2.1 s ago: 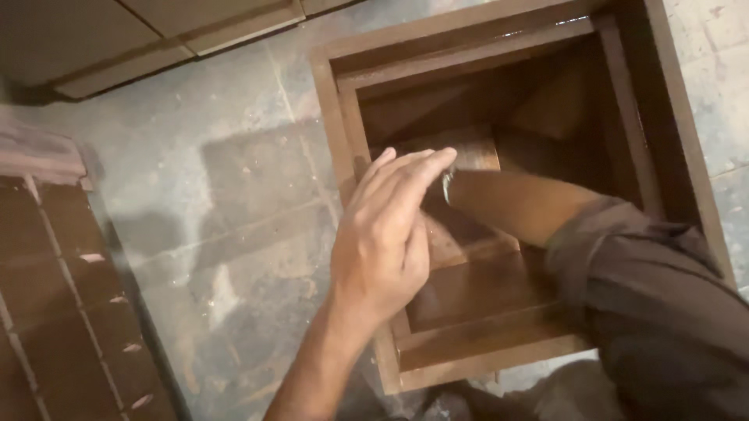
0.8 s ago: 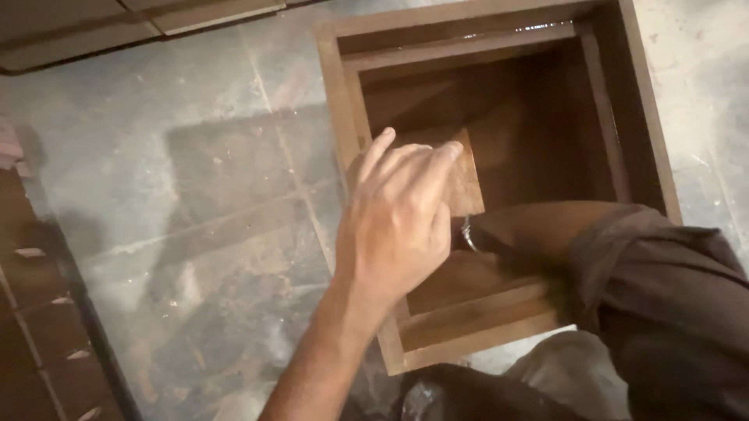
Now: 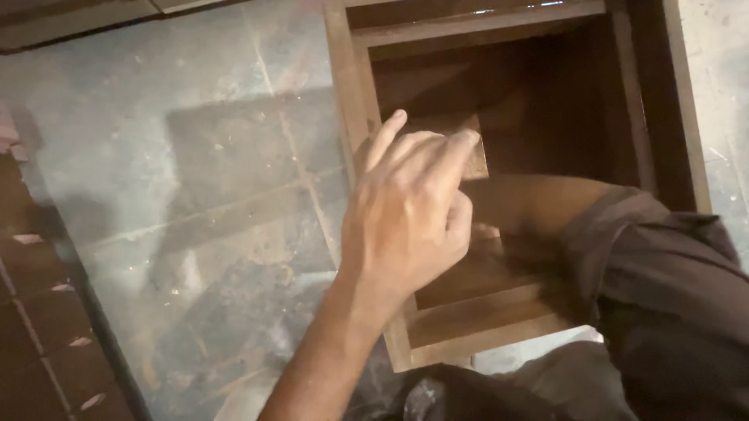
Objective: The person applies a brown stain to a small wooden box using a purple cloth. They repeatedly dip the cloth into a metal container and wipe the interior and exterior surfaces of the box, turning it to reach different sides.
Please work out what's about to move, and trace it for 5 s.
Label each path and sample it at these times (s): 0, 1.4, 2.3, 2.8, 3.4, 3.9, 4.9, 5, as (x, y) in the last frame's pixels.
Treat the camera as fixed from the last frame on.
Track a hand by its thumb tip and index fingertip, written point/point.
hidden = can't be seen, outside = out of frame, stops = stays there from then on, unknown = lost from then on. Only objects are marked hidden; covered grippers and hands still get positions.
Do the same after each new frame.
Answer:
small wooden box: (509, 158) (496, 159) (539, 183) (521, 166) (507, 162) (550, 208) (531, 179) (529, 172)
purple cloth: hidden (690, 120) (609, 241) (571, 235) (560, 231) (565, 236) (550, 243) (558, 253)
left hand: (446, 189)/(467, 133) (439, 153)/(453, 115) (580, 280)/(519, 226) (562, 289)/(511, 231) (536, 296)/(491, 236) (594, 263)/(514, 231) (595, 145)/(485, 124) (599, 122)/(498, 94)
right hand: (411, 191)/(395, 177) (696, 163)/(705, 74) (599, 256)/(603, 229) (563, 259)/(569, 245) (556, 245)/(555, 238) (556, 250)/(560, 241) (557, 258)/(546, 234) (570, 259)/(553, 231)

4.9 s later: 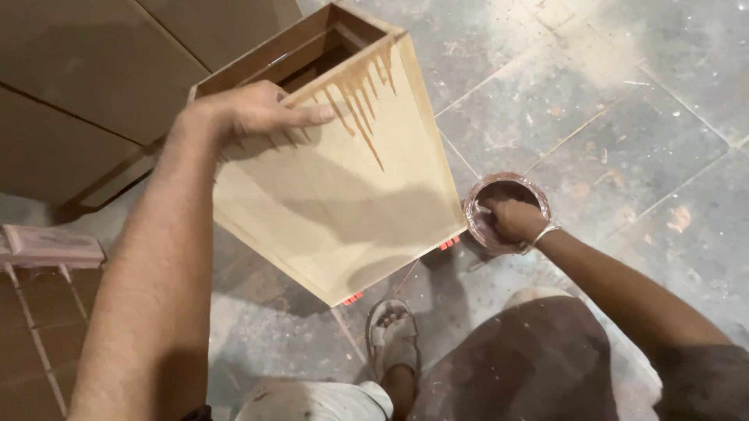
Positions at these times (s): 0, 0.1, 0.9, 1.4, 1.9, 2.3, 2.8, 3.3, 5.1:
small wooden box: (334, 158) (330, 154) (324, 157) (323, 162) (323, 163) (320, 159) (320, 158) (319, 157) (338, 140)
purple cloth: (489, 212) (496, 217) (553, 204) (385, 8) (401, 60) (416, 77) (452, 201) (453, 196) (352, 284)
left hand: (328, 123)/(302, 138) (323, 110)/(297, 119) (313, 64)/(271, 57) (301, 46)/(279, 59) (301, 42)/(284, 62) (302, 42)/(283, 59) (305, 43)/(285, 63) (311, 47)/(285, 62) (283, 96)/(237, 59)
right hand: (498, 221)/(485, 205) (506, 218)/(486, 200) (569, 188)/(550, 183) (399, 39)/outside (424, 90)/(389, 64) (431, 92)/(406, 54) (454, 211)/(441, 183) (460, 212)/(446, 186) (362, 293)/(352, 275)

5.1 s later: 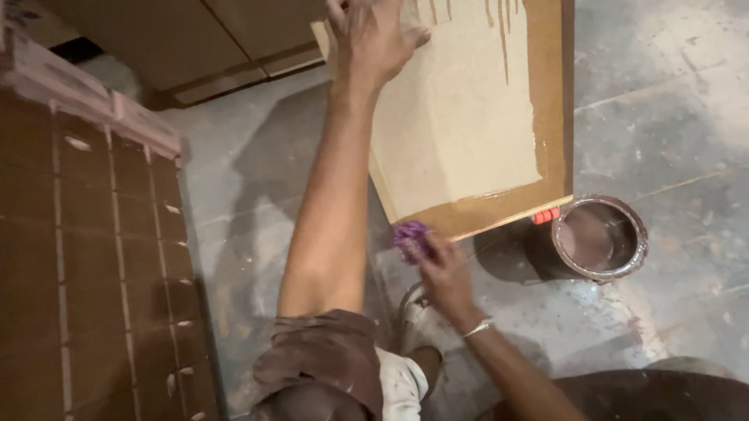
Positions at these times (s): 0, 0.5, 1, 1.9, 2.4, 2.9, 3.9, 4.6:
small wooden box: (459, 94) (452, 101) (445, 109) (460, 108) (474, 104) (479, 104) (469, 103) (470, 105)
purple cloth: (412, 241) (426, 251) (597, 227) (648, 255) (588, 215) (403, 121) (386, 81) (382, 102)
right hand: (419, 253)/(415, 232) (437, 271)/(423, 251) (597, 232)/(606, 219) (663, 246)/(652, 243) (609, 211)/(592, 200) (412, 152)/(389, 122) (397, 103)/(370, 76) (406, 117)/(365, 97)

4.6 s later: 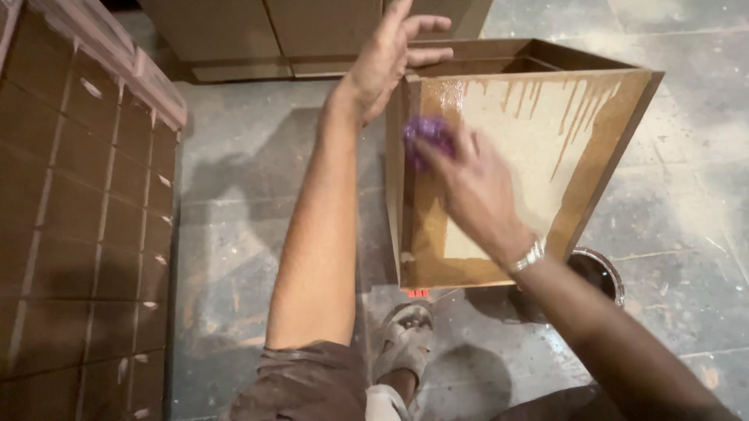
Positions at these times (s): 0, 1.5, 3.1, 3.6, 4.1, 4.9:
small wooden box: (503, 161) hidden (488, 161) stops
purple cloth: (428, 140) (424, 226) (496, 255) (579, 228) (564, 201) (565, 153)
right hand: (446, 159)/(414, 133) (427, 254)/(417, 226) (480, 268)/(505, 241) (551, 239)/(586, 210) (546, 211)/(562, 182) (534, 183)/(554, 138)

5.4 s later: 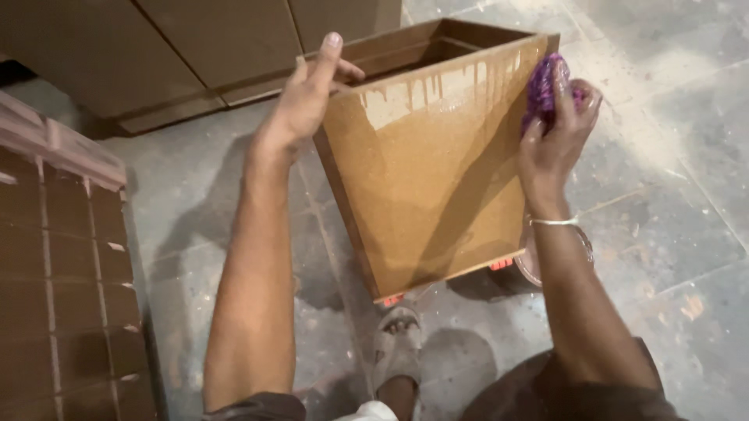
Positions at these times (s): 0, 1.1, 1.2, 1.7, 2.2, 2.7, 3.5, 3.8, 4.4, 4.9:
purple cloth: (547, 91) (476, 98) (570, 69) (517, 238) (532, 54) (490, 178) (432, 103) (422, 273) (368, 182) (333, 143)
left hand: (328, 39)/(357, 82) (321, 28)/(342, 77) (369, 51)/(341, 111) (374, 58)/(340, 112) (374, 57)/(336, 109) (376, 61)/(340, 114) (371, 50)/(358, 83) (354, 37)/(369, 56) (316, 31)/(367, 61) (262, 17)/(313, 18)
right hand: (529, 122)/(536, 64) (477, 131)/(463, 78) (561, 95)/(569, 40) (513, 253)/(516, 219) (548, 101)/(527, 61) (491, 196)/(480, 167) (455, 128)/(427, 108) (429, 286)/(402, 275) (391, 207)/(357, 190) (356, 168)/(325, 140)

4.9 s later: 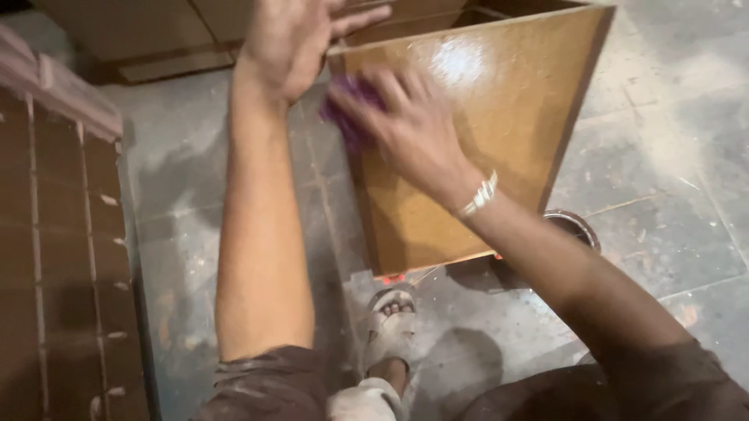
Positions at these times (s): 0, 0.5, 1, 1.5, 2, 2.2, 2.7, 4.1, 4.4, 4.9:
small wooden box: (456, 129) (453, 131) (461, 123) (442, 115) (446, 119) (449, 126) (409, 136) (405, 122) (400, 101) (380, 91)
purple cloth: (353, 108) (603, 39) (521, 276) (671, 311) (645, 298) (634, 296) (557, 249) (582, 252) (588, 255) (609, 275)
left hand: outside outside/(379, 13) outside/(356, 36) outside/(339, 17) outside/(332, 25) (332, 57)/(333, 82) (254, 132)/(270, 141) (421, 204)/(450, 138) (371, 112)/(391, 78) (364, 1)/(319, 12)
right hand: (374, 137)/(346, 102) (606, 71)/(617, 20) (535, 277)/(549, 260) (700, 313)/(680, 290) (658, 312)/(647, 284) (643, 304)/(632, 277) (571, 249)/(570, 242) (587, 248)/(579, 237) (593, 247)/(571, 246) (623, 256)/(601, 253)

